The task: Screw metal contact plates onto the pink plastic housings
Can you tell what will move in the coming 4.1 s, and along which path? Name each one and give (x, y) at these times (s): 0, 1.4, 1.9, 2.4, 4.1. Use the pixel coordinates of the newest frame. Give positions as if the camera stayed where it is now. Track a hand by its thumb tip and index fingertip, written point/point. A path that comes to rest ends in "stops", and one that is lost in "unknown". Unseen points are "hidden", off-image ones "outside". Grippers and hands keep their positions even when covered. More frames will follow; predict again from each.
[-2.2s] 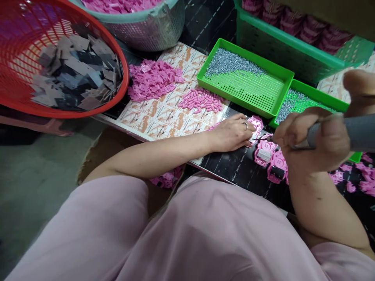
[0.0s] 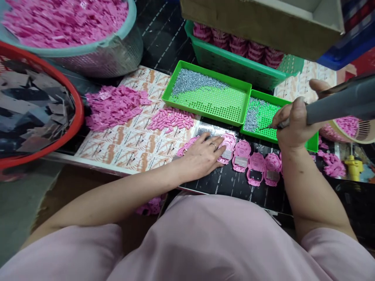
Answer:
grey electric screwdriver: hidden hidden (323, 104) (296, 132) (241, 123)
left hand: (223, 162)/(225, 147) (219, 160)/(230, 151) (222, 161)/(230, 152) (229, 147)/(231, 134) (203, 143)/(202, 143)

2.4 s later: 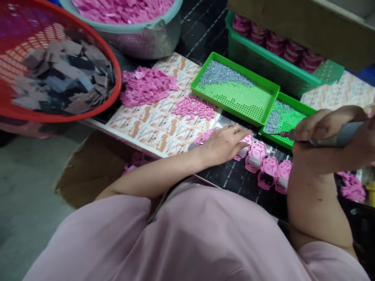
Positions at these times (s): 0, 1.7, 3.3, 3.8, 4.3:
grey electric screwdriver: (334, 136) (278, 117) (292, 137) (285, 133) (303, 154)
pink housing with grey plate: (203, 140) (213, 142) (202, 143) (202, 143) hidden
left hand: (246, 144)/(250, 132) (221, 135)/(219, 135) (237, 155)/(233, 156) (238, 162)/(236, 162) (228, 144)/(226, 143)
right hand: outside/(355, 107) (254, 100)/(265, 83) (265, 125)/(280, 106) (249, 126)/(260, 118) (305, 140)/(306, 120)

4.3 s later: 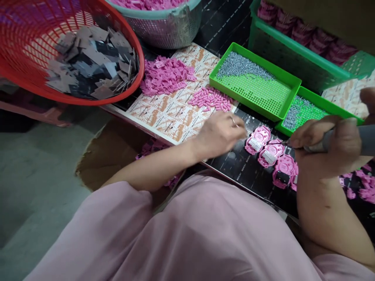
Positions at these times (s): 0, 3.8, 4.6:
grey electric screwdriver: (343, 141) hidden (283, 134)
left hand: (245, 136)/(243, 135) (240, 147)/(235, 146) (230, 143)/(232, 139)

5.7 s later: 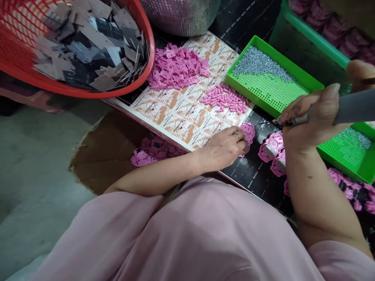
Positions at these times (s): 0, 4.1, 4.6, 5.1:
grey electric screwdriver: (340, 110) (308, 165) (334, 159) outside
left hand: (245, 150)/(243, 146) (242, 160)/(248, 143) (243, 156)/(246, 145) (241, 157)/(246, 144)
right hand: (332, 88)/(302, 118) (297, 148)/(279, 169) (289, 147)/(301, 118) outside

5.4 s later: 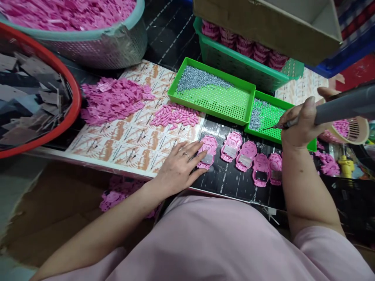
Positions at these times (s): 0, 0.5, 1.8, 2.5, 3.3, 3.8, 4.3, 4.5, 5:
grey electric screwdriver: (331, 110) (334, 117) hidden (233, 162) (214, 181) (208, 165) (203, 151) (214, 143) (369, 136)
left hand: (205, 167)/(207, 154) (205, 168)/(209, 154) (219, 159)/(215, 157) (203, 159)/(201, 157) (204, 159)/(202, 158) (212, 174)/(208, 173) (211, 171)/(210, 170) (211, 171)/(209, 170) (248, 128)/(249, 127)
right hand: (310, 100)/(320, 93) (336, 98)/(320, 106) unknown

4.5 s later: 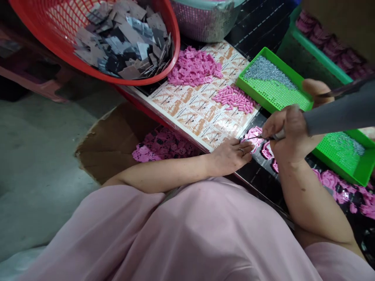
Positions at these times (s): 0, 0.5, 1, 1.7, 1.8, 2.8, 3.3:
grey electric screwdriver: (325, 119) outside outside hidden hidden hidden hidden
pink housing with grey plate: (253, 140) (264, 140) (264, 140) (242, 138) (242, 139) (226, 135) (226, 134)
pink housing with silver plate: (268, 149) (268, 149) (280, 156) (244, 147) stops
pink housing with silver plate: (275, 165) (275, 165) (268, 163) (256, 159) (257, 160) stops
pink housing with grey plate: (311, 182) (311, 182) (311, 182) (285, 182) (288, 184) (283, 183) (283, 183)
pink housing with dark plate: hidden (328, 183) (328, 183) (307, 181) (310, 182) (296, 192) (296, 192)
left hand: (250, 157)/(246, 156) (305, 130)/(304, 131) (276, 165)/(290, 157) (240, 172)/(253, 159) (238, 175)/(253, 159) (239, 171)/(247, 156) (236, 172)/(248, 156)
right hand: (296, 103)/(308, 88) outside outside (271, 192)/(285, 179) (272, 191)/(287, 177) (246, 115)/(246, 113) (246, 119)/(246, 121)

